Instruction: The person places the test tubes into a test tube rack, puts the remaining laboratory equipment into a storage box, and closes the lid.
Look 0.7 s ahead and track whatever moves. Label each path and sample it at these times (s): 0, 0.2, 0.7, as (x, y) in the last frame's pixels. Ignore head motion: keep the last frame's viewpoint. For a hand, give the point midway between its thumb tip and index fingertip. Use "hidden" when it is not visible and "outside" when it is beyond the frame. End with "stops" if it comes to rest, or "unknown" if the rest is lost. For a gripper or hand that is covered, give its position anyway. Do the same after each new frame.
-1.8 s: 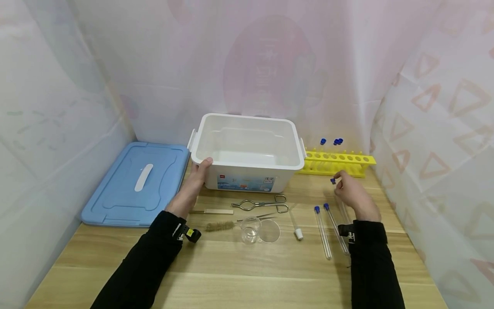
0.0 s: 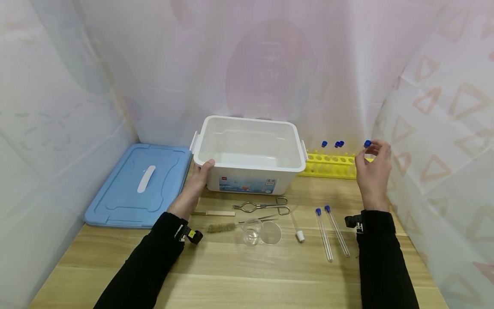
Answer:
test tube with blue cap: (358, 157) (358, 153) (356, 146)
right hand: (360, 147) (359, 143) (357, 136)

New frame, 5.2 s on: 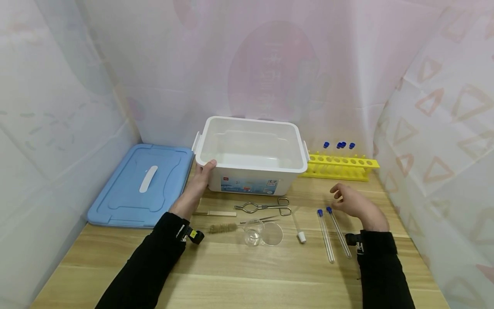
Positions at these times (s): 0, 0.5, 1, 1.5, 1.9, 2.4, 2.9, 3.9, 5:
test tube with blue cap: (339, 232) (339, 232) (341, 226) (341, 216) (347, 203) (354, 183) (366, 169) (374, 160) (366, 159)
right hand: (325, 199) (325, 210) (324, 208) (325, 197) (331, 184) (349, 165) (371, 156) (381, 147) (367, 146)

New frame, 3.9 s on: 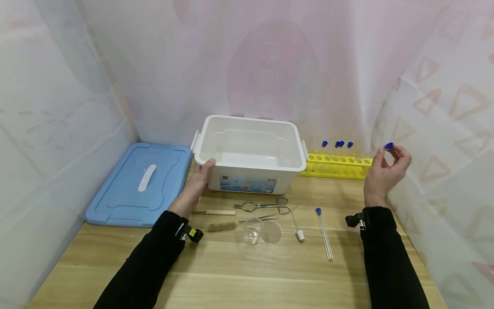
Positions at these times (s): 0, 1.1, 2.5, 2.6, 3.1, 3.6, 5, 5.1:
test tube with blue cap: (372, 160) (365, 158) (356, 159) stops
right hand: (379, 146) (365, 146) (352, 149) (352, 149) (348, 153) (337, 165) (314, 208) (314, 210)

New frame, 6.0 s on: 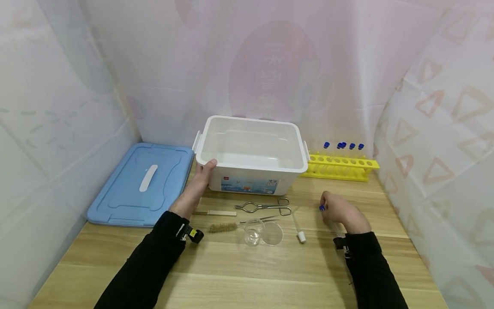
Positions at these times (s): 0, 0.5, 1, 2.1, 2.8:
test tube with blue cap: (331, 231) (335, 216) (335, 197) (334, 159) (326, 151)
right hand: (316, 209) (318, 194) (324, 175) (337, 148) (327, 140)

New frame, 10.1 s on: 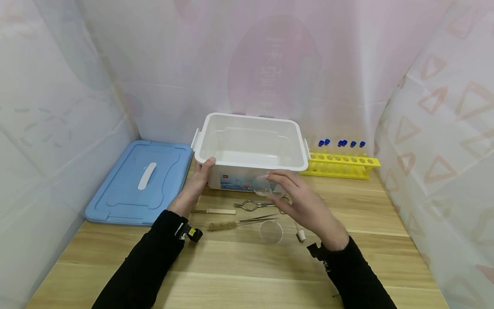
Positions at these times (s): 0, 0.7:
small clear glass beaker: (265, 186) (284, 162)
right hand: (261, 189) (283, 165)

